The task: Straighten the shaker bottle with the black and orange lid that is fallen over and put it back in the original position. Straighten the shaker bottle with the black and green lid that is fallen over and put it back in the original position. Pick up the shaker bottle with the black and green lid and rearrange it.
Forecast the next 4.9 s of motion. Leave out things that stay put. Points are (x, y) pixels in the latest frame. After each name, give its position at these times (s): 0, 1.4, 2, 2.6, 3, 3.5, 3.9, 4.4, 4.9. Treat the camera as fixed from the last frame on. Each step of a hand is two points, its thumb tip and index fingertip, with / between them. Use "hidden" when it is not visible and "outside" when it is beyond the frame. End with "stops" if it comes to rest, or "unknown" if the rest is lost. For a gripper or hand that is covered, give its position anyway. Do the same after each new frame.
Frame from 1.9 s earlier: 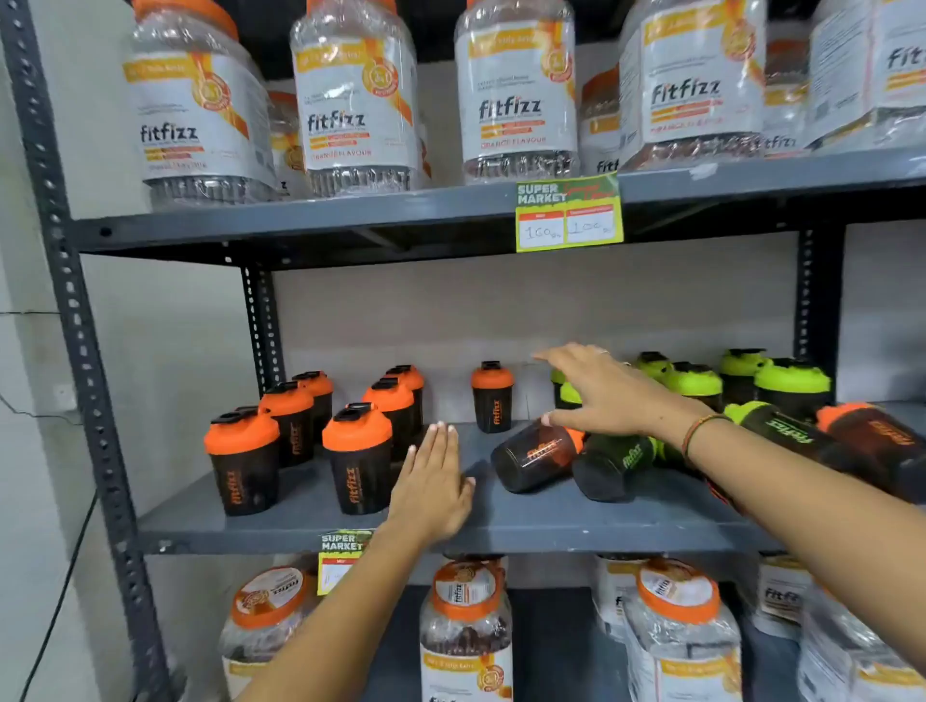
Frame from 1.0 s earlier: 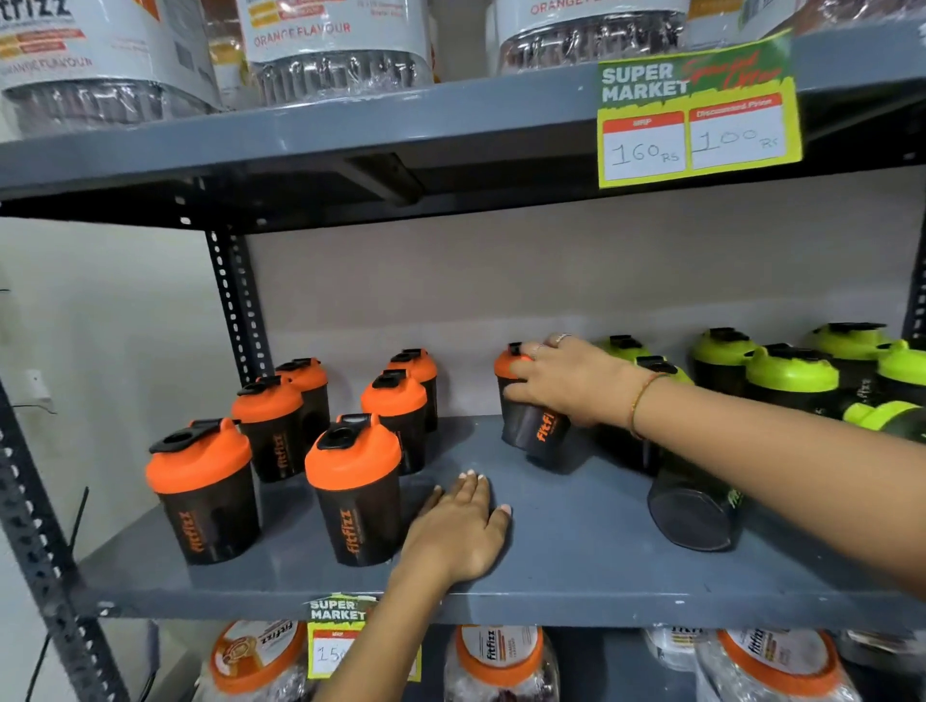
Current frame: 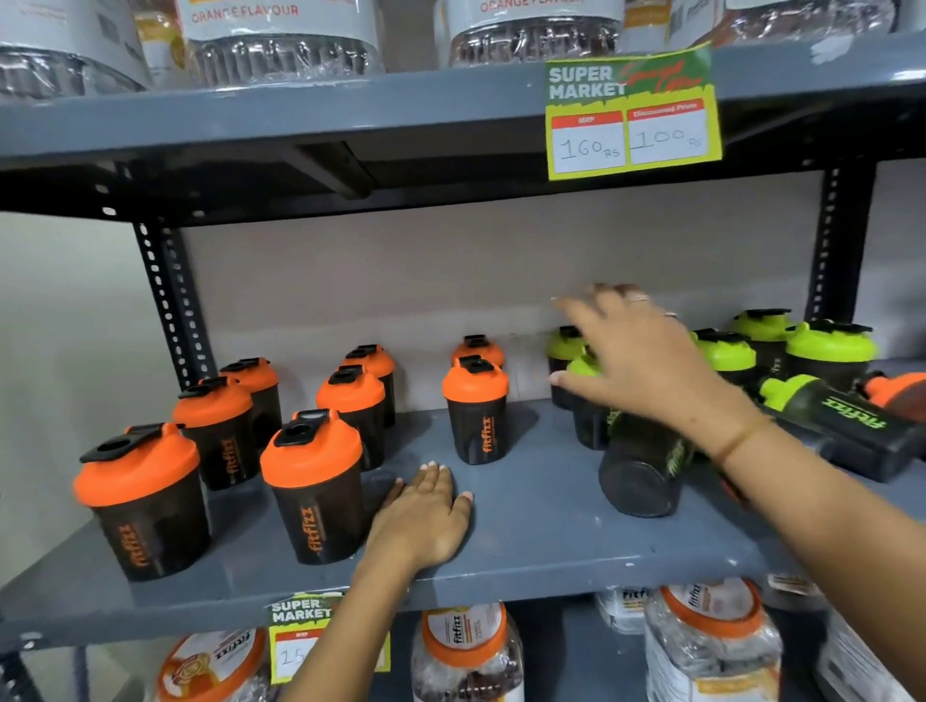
black shaker bottle with green lid: (647, 463) (655, 427) (657, 451) stops
black shaker bottle with green lid: (793, 439) (793, 439) (793, 439) (758, 431) (788, 423) (800, 437) stops
black shaker bottle with green lid and loop: (843, 424) (843, 424) (843, 424) (843, 424) (843, 424) (843, 424) (866, 441) (899, 337) (698, 318)
left hand: (466, 489)/(445, 460) (474, 504)/(460, 506) (473, 501)/(463, 505) (473, 498)/(464, 497) (474, 500)/(462, 498) (474, 500)/(462, 496) (473, 500)/(459, 491) (468, 501)/(459, 491) (448, 535)/(436, 516)
right hand: (553, 378)/(563, 303) (601, 449)/(724, 366) (678, 422)/(781, 389) (718, 457)/(747, 398) (748, 425)/(823, 372) (915, 369)/(917, 345) (814, 453)/(830, 397) (865, 368)/outside (616, 367)/(766, 252)

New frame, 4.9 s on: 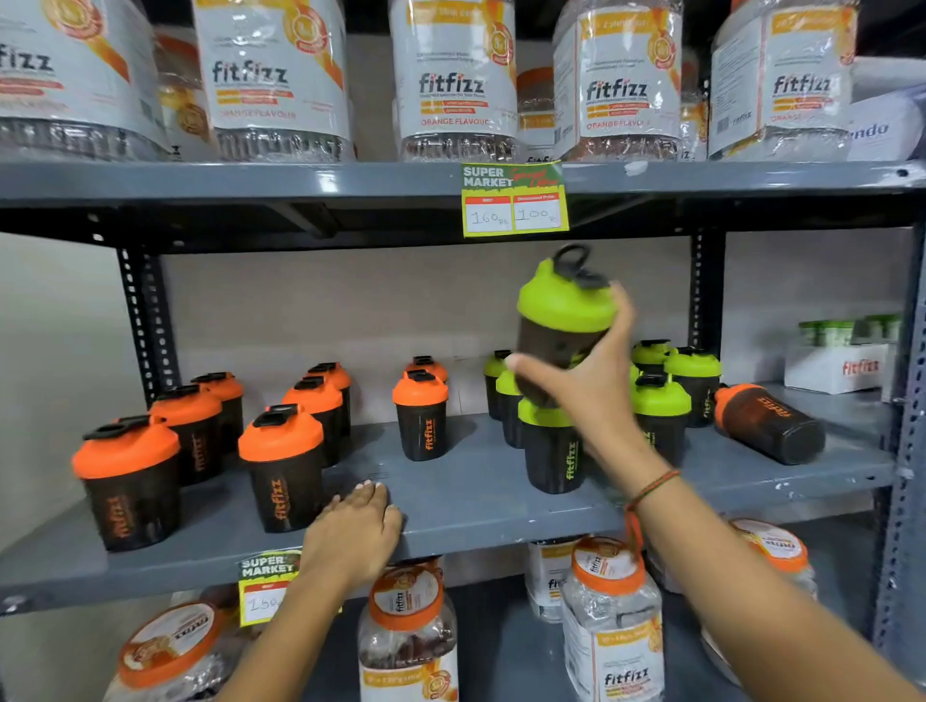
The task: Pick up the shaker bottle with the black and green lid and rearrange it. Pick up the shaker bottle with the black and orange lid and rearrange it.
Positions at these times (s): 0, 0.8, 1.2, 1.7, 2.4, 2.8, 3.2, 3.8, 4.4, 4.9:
black shaker bottle with green lid and loop: (561, 330) (476, 443) (479, 447) (484, 446) stops
black shaker bottle with orange lid: (768, 423) (768, 423) (768, 423) (768, 423) (768, 423) (773, 422) (780, 306) (409, 400) (393, 458) (396, 457)
left hand: (392, 506)/(383, 498) (392, 504)/(384, 485) (391, 504)/(385, 482) (392, 504)/(387, 482) (393, 507)/(383, 478) (392, 506)/(382, 478) (389, 507)/(377, 484) (370, 536)/(357, 502) (370, 539)/(359, 501) (363, 531)/(365, 517)
right hand: (508, 361)/(604, 289) (434, 462)/(509, 393) (437, 468)/(514, 404) (447, 470)/(524, 407) (713, 380)/(733, 366) (726, 417)/(766, 415) (732, 302)/(796, 280) (368, 421)/(436, 345) (352, 471)/(422, 409) (398, 489)/(436, 417)

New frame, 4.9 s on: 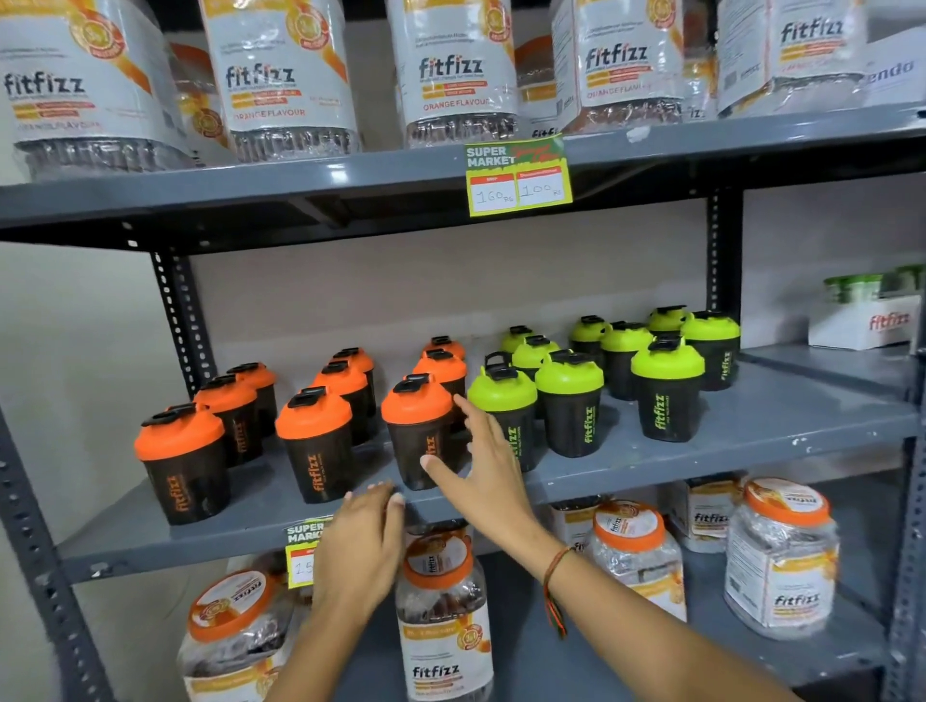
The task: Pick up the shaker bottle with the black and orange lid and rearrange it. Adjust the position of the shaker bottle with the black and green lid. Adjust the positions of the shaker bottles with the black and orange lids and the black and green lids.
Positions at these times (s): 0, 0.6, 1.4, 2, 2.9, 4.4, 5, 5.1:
black shaker bottle with green lid: (572, 404) (572, 404) (677, 384) (695, 381) stops
black shaker bottle with green lid: (668, 389) (668, 389) (746, 370) (773, 370) stops
left hand: (394, 497)/(395, 486) (640, 446)/(547, 402) (718, 394)/(653, 380) (743, 392)/(664, 375) (658, 372)/(617, 370) (635, 402)/(602, 378) (453, 460)/(364, 422) (453, 456)/(391, 428)
right hand: (423, 457)/(455, 390) (643, 376)/(717, 330) (745, 397)/(728, 360) (781, 395)/(749, 349) (735, 348)/(721, 349) (804, 324)/(817, 308) (510, 452)/(522, 394) (492, 460)/(510, 409)

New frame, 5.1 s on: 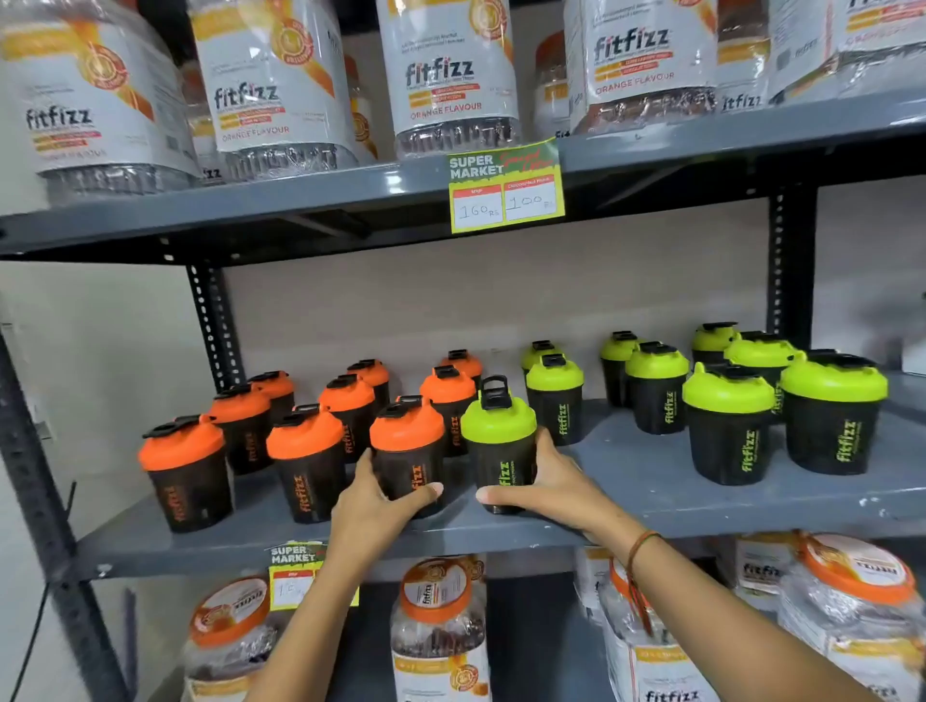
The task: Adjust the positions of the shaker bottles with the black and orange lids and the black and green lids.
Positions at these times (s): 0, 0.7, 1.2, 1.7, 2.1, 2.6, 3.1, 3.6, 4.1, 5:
black shaker bottle with green lid and loop: (501, 449) (575, 443) (570, 442) (571, 442) (571, 442) (571, 442) (571, 442) (586, 440) (594, 438) (571, 418)
black shaker bottle with orange lid: (409, 453) (456, 447) (452, 448) (452, 451) (452, 451) (452, 451) (452, 451) (452, 451) (452, 451) (461, 448)
left hand: (440, 487)/(383, 451) (482, 478)/(441, 452) (479, 478)/(429, 452) (412, 484)/(424, 467) (417, 483)/(425, 460) (419, 485)/(424, 460) (418, 485)/(426, 462) (417, 486)/(424, 469) (417, 486)/(424, 477) (416, 486)/(421, 484)
right hand: (477, 498)/(510, 438) (559, 492)/(577, 427) (550, 490)/(573, 425) (611, 352)/(600, 348) (535, 383)/(549, 350) (545, 393)/(552, 356) (614, 391)/(612, 374) (560, 471)/(598, 412) (582, 444)/(650, 384) (441, 489)/(468, 432)

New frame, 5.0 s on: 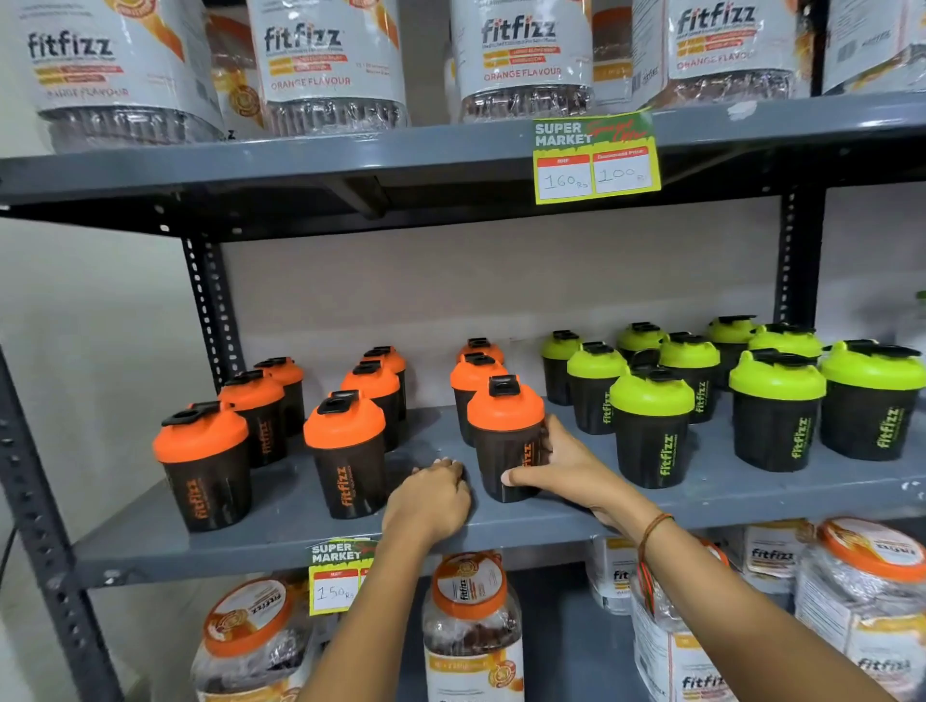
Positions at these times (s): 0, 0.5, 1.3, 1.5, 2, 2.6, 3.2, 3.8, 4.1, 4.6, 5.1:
black shaker bottle with green lid: (870, 400) (870, 400) (870, 400) (870, 400) (870, 400) (870, 400) (870, 400) (870, 400) (852, 401) (840, 401) (844, 403)
left hand: (461, 477)/(460, 476) (461, 477)/(459, 475) (462, 476)/(459, 462) (459, 476)/(459, 464) (533, 483)/(476, 438) (539, 482)/(490, 451) (542, 487)/(482, 445) (825, 507)/(763, 438) (843, 458)/(724, 415) (832, 448)/(761, 430) (824, 453)/(753, 432)
right hand: (499, 479)/(517, 420) (491, 314)/(489, 300) (460, 389)/(476, 355) (458, 372)/(478, 340) (668, 358)/(707, 326) (636, 464)/(649, 404) (630, 454)/(652, 391) (900, 392)/outside (862, 425)/(875, 387) (862, 435)/(854, 385) (868, 437)/(866, 385)

